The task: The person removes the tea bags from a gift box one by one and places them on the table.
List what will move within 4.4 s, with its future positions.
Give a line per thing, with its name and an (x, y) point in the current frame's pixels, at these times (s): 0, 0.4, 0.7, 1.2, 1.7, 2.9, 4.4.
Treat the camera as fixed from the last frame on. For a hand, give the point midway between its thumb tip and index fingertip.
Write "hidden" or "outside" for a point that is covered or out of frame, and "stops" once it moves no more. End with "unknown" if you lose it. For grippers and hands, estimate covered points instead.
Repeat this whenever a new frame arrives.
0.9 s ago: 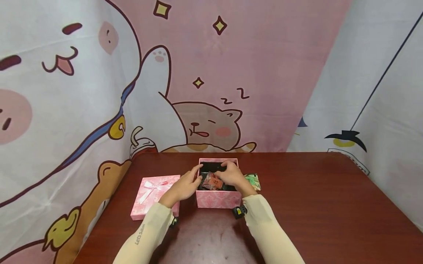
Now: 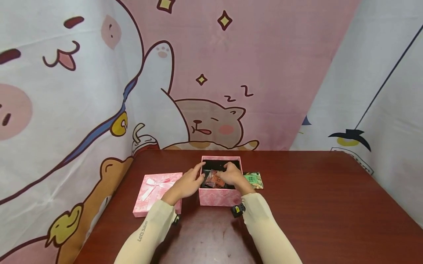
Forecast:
red and black tea bag: (217, 180) (217, 179) (215, 179) (214, 178) (212, 177) (213, 172) (224, 168)
right hand: (225, 171) (225, 171) (224, 171) (224, 169) (222, 169) (222, 169) (235, 164)

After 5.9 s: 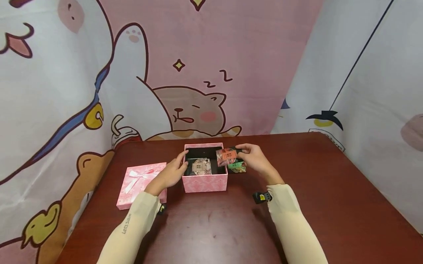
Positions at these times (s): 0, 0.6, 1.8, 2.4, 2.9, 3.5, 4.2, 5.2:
red and black tea bag: (228, 156) (243, 152) (256, 151) (260, 152) (260, 156) (259, 157) (253, 162) (253, 162)
right hand: (242, 151) (251, 149) (267, 150) (270, 153) (270, 156) (269, 157) (273, 157) (268, 151)

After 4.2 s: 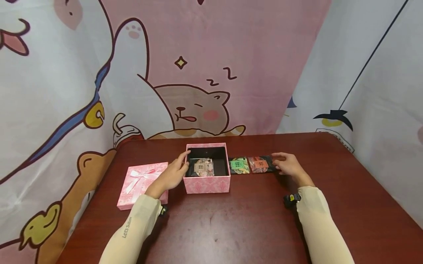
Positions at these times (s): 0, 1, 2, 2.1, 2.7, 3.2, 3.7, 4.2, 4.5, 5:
right hand: (278, 158) (273, 153) (256, 152) (253, 152) (241, 150) (229, 147) (217, 148) (210, 152) (209, 154) (208, 157)

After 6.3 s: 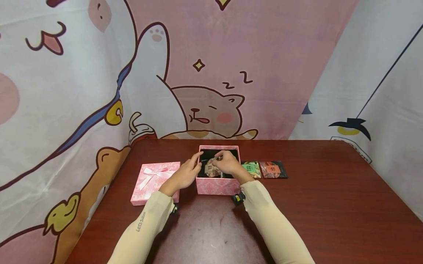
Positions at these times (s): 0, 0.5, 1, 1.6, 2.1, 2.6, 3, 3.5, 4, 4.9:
beige and black tea bag: (212, 168) (210, 168) (211, 165) (214, 161) (219, 159) (223, 157) (227, 158) (232, 157) (239, 157) (252, 157)
right hand: (219, 160) (214, 166) (216, 162) (222, 156) (228, 154) (233, 153) (237, 154) (244, 154) (250, 153) (264, 153)

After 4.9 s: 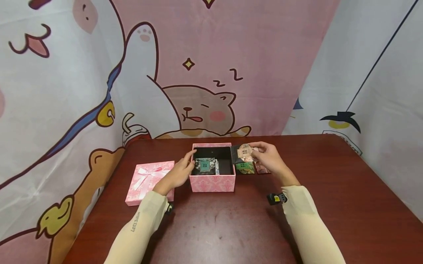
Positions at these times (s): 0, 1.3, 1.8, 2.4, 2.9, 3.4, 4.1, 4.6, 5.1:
beige and black tea bag: (243, 153) (261, 153) (264, 153) (269, 153) (278, 153) (284, 154) (290, 157) (292, 160) (292, 162)
right hand: (256, 149) (272, 149) (276, 149) (280, 151) (287, 150) (295, 152) (300, 156) (302, 158) (303, 160)

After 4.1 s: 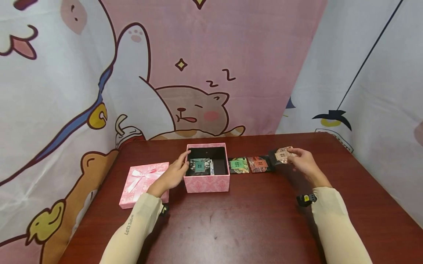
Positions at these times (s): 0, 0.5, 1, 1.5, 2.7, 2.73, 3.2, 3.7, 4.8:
beige and black tea bag: (281, 156) (283, 159) (284, 161) (283, 162) (279, 165) stops
right hand: (293, 155) (295, 157) (296, 159) (296, 159) (287, 151) (286, 150) (273, 148) (263, 150) (235, 150)

